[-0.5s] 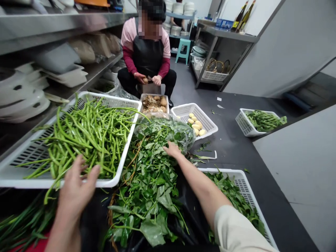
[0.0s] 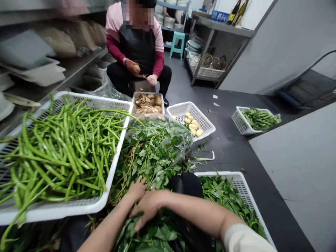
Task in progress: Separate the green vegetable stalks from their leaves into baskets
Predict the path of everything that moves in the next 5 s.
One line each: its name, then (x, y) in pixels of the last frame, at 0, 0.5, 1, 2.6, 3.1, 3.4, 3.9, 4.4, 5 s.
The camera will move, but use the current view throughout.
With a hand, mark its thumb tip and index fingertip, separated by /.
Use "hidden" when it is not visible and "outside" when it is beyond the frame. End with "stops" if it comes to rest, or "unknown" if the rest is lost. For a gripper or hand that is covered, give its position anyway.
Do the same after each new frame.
leafy green vegetable stalk: hidden hidden (147, 180) (145, 214) (158, 225) (156, 200) (172, 210) (149, 217) (135, 242)
left hand: (149, 189)/(152, 182) (138, 182)/(144, 176) (143, 166)/(140, 171) (138, 205)/(127, 208) (166, 204)/(153, 214) (151, 186)/(145, 199) (166, 237)/(167, 226) outside/(136, 251) outside/(135, 239)
right hand: (134, 221)/(132, 212) (140, 156)/(141, 156) (145, 189)/(152, 189) (169, 182)/(171, 184) (161, 247)/outside (246, 233)/(242, 242) (165, 232)/(161, 190) (170, 179)/(174, 183) (144, 234)/(145, 224)

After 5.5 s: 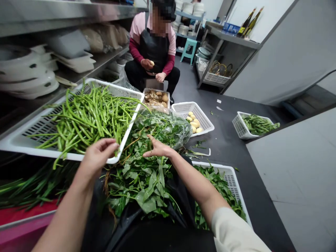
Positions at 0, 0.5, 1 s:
leafy green vegetable stalk: hidden (162, 149) (151, 158)
left hand: (121, 143)/(118, 142) (139, 143)/(138, 144) (149, 137)/(146, 138)
right hand: (144, 152)/(146, 136) (158, 147)/(160, 152) (165, 148)/(165, 155)

